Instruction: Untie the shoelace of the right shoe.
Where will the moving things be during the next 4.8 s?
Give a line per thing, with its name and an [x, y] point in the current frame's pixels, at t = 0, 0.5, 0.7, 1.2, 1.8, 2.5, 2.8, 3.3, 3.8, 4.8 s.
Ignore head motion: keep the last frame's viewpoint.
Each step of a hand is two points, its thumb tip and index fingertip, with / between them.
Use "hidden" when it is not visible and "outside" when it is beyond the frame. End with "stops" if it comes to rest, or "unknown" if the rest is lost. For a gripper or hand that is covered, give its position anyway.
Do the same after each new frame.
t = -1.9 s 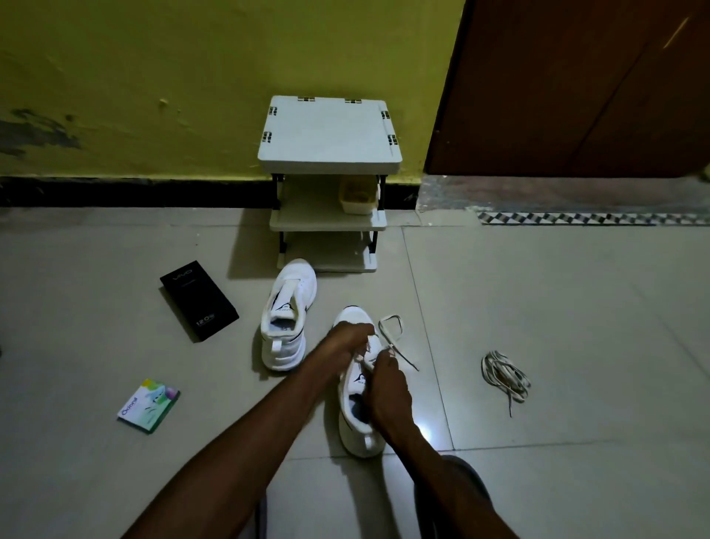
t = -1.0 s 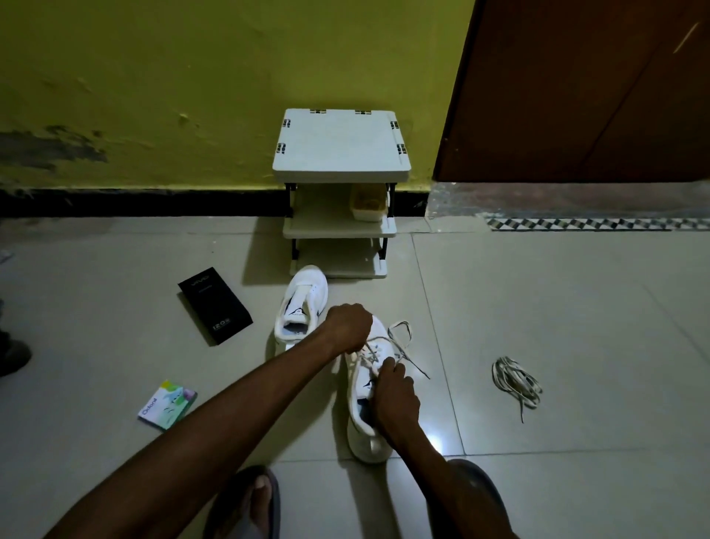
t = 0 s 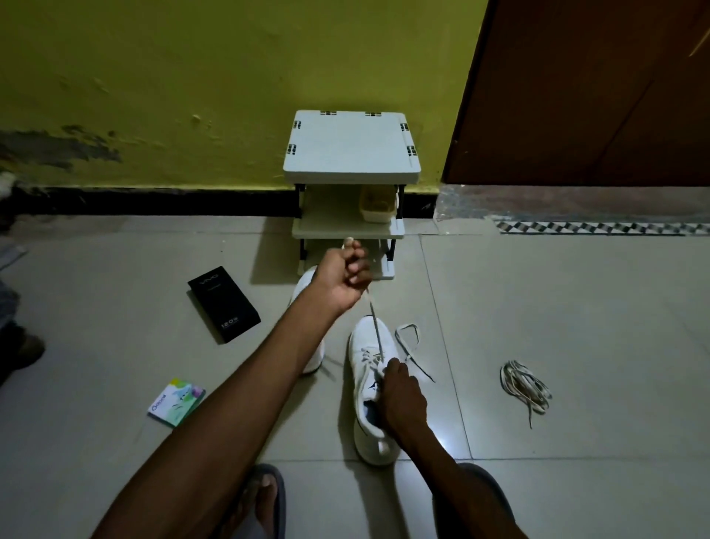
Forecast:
off-white shoelace: [376, 331] [390, 349] [390, 353] [380, 344] [366, 335] [351, 345] [364, 354] [371, 360] [372, 339] [371, 346]
left hand: [360, 256]/[359, 247] [382, 370]/[374, 367] [380, 365]/[379, 352] [376, 319]/[379, 331] [353, 274]/[360, 276] [334, 286]/[341, 287] [359, 326]/[330, 310] [348, 375]/[336, 357] [357, 364]/[346, 349] [363, 370]/[347, 357]
right hand: [365, 405]/[388, 372] [392, 368]/[394, 382] [394, 367]/[390, 380] [392, 375]/[392, 382] [377, 378]/[385, 382] [376, 385]/[384, 379] [385, 375]/[388, 374] [397, 376]/[407, 395] [370, 386]/[376, 382] [371, 366]/[371, 364]

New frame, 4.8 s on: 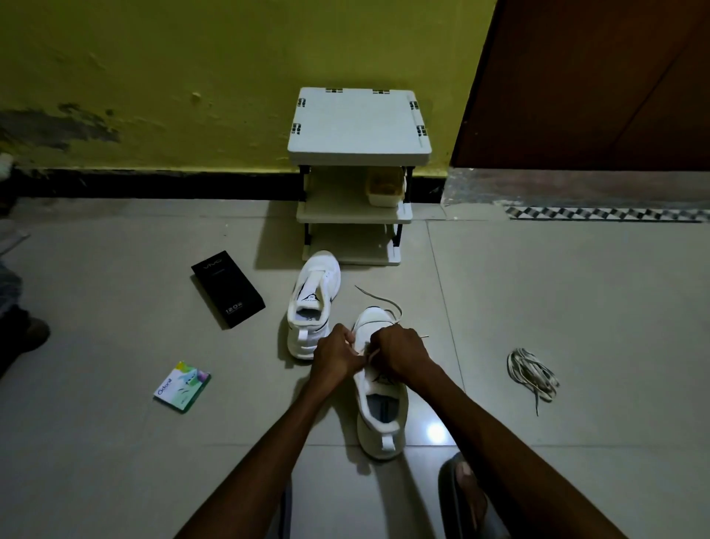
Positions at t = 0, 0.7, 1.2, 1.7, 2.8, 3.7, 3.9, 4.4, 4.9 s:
off-white shoelace: [377, 333] [385, 334] [378, 336] [380, 335] [393, 344] [395, 346] [390, 351] [385, 344] [396, 354]
left hand: [369, 357]/[352, 344] [363, 362]/[355, 345] [366, 361]/[354, 348] [365, 365]/[357, 348] [372, 365]/[363, 367] [381, 353]/[384, 353] [371, 335]/[372, 337] [359, 293]/[366, 311] [394, 342]/[388, 354]
right hand: [377, 353]/[377, 351] [410, 319]/[399, 311] [378, 333]/[385, 336] [384, 326]/[387, 327] [402, 349]/[404, 341] [399, 365]/[410, 372] [409, 379]/[408, 381] [405, 379]/[412, 384] [403, 380]/[410, 386]

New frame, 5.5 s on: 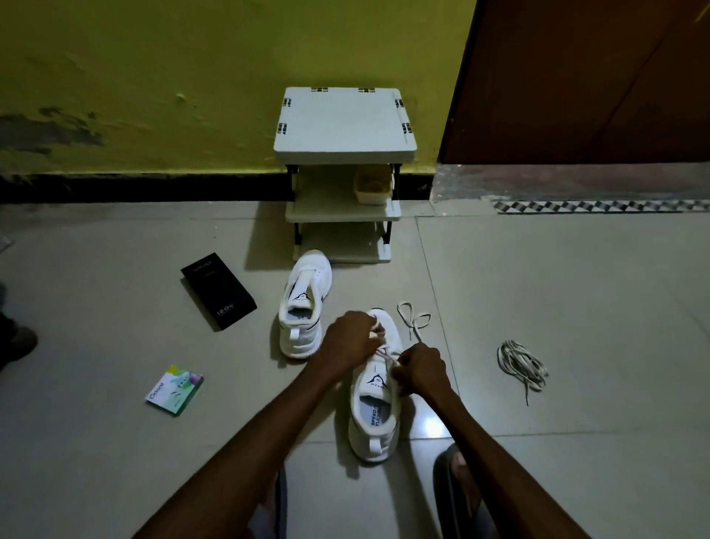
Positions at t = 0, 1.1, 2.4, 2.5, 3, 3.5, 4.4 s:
off-white shoelace: [387, 349] [384, 346] [376, 328] [377, 326] [391, 334] [381, 332] [407, 335]
left hand: [381, 336]/[374, 338] [358, 357]/[357, 357] [359, 359]/[361, 360] stops
right hand: [398, 375]/[409, 375] [399, 369]/[405, 373] [384, 351]/[383, 348] [393, 339]/[391, 337] [405, 324]/[395, 317] [391, 333]/[386, 329] [423, 311]/[426, 300]

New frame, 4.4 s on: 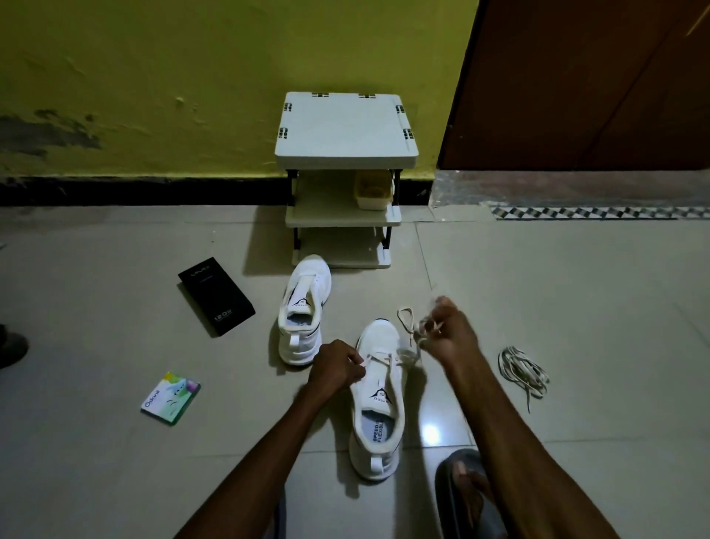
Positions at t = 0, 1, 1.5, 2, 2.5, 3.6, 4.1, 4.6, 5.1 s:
off-white shoelace: [409, 342] [396, 357] [397, 358] [392, 355] [389, 349] [390, 361] [378, 351] [389, 356] [367, 349]
left hand: [360, 372]/[361, 364] [382, 358]/[383, 346] [383, 357]/[386, 353] [384, 350]/[374, 352] [390, 321]/[393, 339] [381, 365]/[376, 354] [381, 307]/[380, 317] [389, 345]/[376, 328] [369, 290]/[376, 299]
right hand: [425, 318]/[429, 307] [395, 374]/[405, 362] [393, 371]/[402, 365] [403, 374]/[407, 375] [395, 385]/[400, 382] [403, 379]/[410, 374] stops

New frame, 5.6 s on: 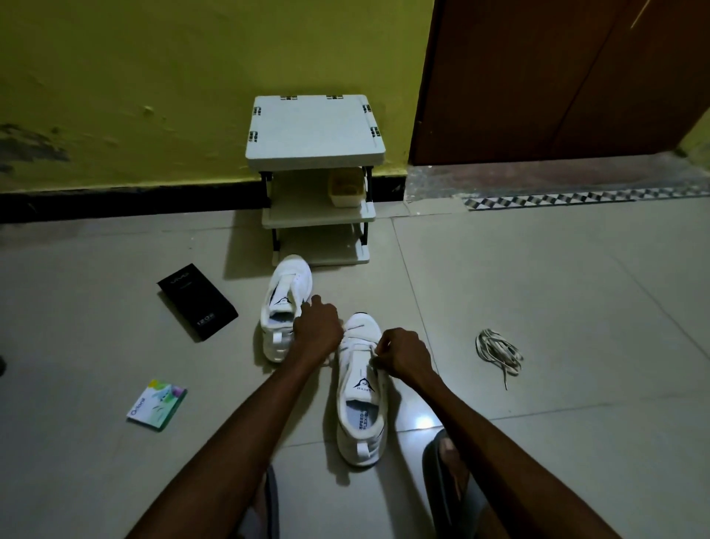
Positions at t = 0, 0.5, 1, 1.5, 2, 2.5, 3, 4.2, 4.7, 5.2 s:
off-white shoelace: [355, 343] [346, 335] [350, 337] [371, 298] [382, 348] [373, 343] [359, 334] [378, 337] [383, 291] [447, 338]
left hand: [339, 320]/[326, 317] [365, 361]/[348, 360] [371, 365]/[351, 357] [375, 361]/[356, 353] [374, 363]/[355, 361] [373, 366]/[351, 360] [372, 367]/[351, 365] [371, 367]/[347, 364] [377, 363]/[357, 365] [363, 338]/[346, 333]
right hand: [375, 363]/[380, 356] [367, 342]/[367, 341] [367, 325]/[363, 329] [368, 200]/[361, 198] [408, 376]/[425, 363] [402, 337]/[409, 353] [387, 291]/[377, 311] [380, 306]/[375, 325] [386, 227]/[375, 250] [436, 316]/[443, 325]

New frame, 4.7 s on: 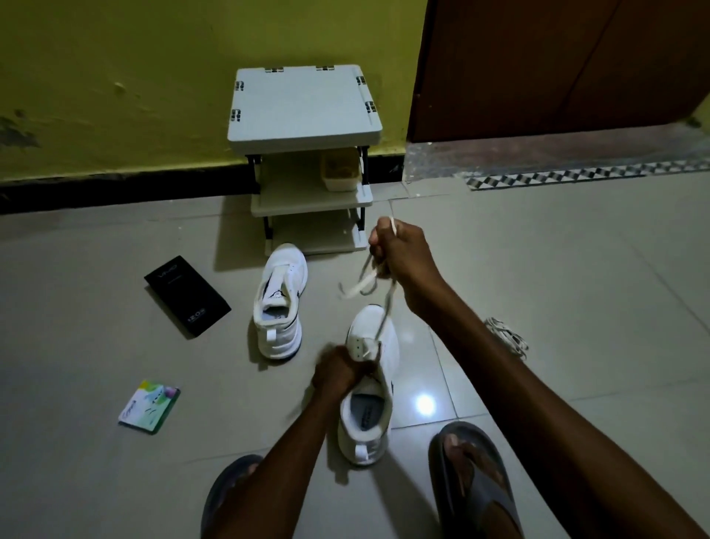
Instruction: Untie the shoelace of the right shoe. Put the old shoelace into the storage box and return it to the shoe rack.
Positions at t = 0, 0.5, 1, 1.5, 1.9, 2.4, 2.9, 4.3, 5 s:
white sneaker: [367, 387] [367, 378] [372, 371] [372, 371] [361, 372] [351, 291] stops
white sneaker: [280, 301] [280, 301] [280, 301] [280, 301] [282, 301] [293, 305] [298, 299] stops
off-white shoelace: [382, 287] [449, 332] [499, 335] [508, 331] [508, 331] [508, 331] [508, 331] [455, 298] [439, 301]
off-white shoelace: [507, 338] [507, 338] [507, 338] [507, 338] [507, 338] [507, 338] [507, 338] [460, 301] [447, 309]
left hand: [377, 360]/[356, 362] [361, 335]/[344, 329] [432, 350]/[423, 338] [364, 319]/[365, 308] [295, 324]/[273, 293] [319, 329]/[296, 303] [324, 319]/[299, 293] [372, 316]/[366, 293] [372, 317]/[363, 288]
right hand: [384, 218]/[372, 244] [439, 310]/[446, 320] [518, 336]/[518, 343] [449, 307]/[450, 311] [332, 394]/[359, 338] [340, 326]/[353, 287] [349, 329]/[356, 294] [462, 299]/[470, 299] [436, 297]/[451, 277]

